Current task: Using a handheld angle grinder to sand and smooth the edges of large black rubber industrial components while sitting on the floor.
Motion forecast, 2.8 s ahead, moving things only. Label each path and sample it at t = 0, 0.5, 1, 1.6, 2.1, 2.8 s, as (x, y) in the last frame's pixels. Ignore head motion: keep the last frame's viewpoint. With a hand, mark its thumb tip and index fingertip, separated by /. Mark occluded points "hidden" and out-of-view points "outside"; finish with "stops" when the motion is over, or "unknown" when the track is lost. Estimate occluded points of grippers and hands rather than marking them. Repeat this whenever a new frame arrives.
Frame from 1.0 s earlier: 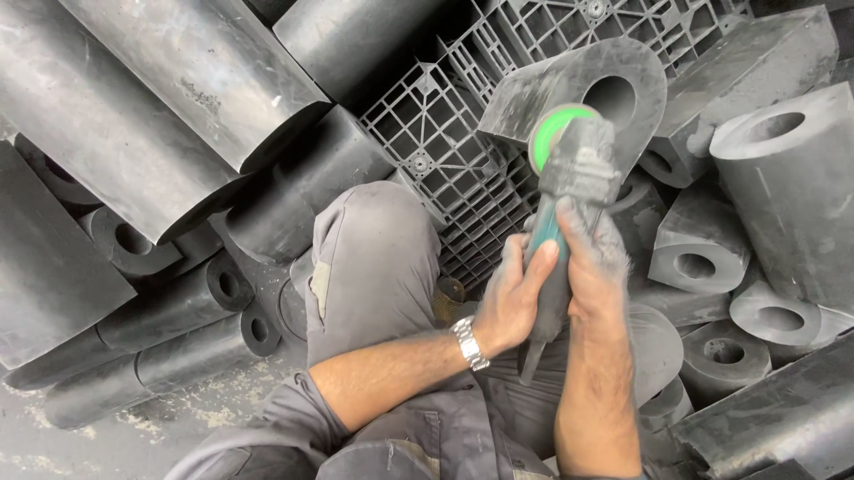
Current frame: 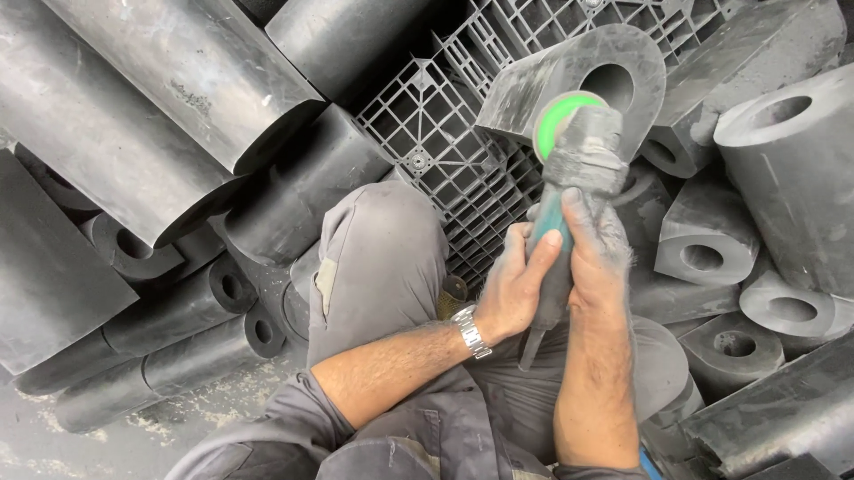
teal angle grinder with green disc: (568, 200) (587, 200) (592, 212) (604, 219) (621, 233) (622, 236)
left hand: (557, 239)/(546, 236) (574, 238)/(557, 232) (576, 246)/(558, 241) (586, 258)/(566, 250) (603, 273)/(582, 262) (607, 272)/(581, 260)
right hand: (583, 196)/(567, 197) (598, 190)/(581, 187) (600, 206)/(583, 202) (626, 218)/(605, 209) (644, 232)/(622, 222) (643, 236)/(620, 225)

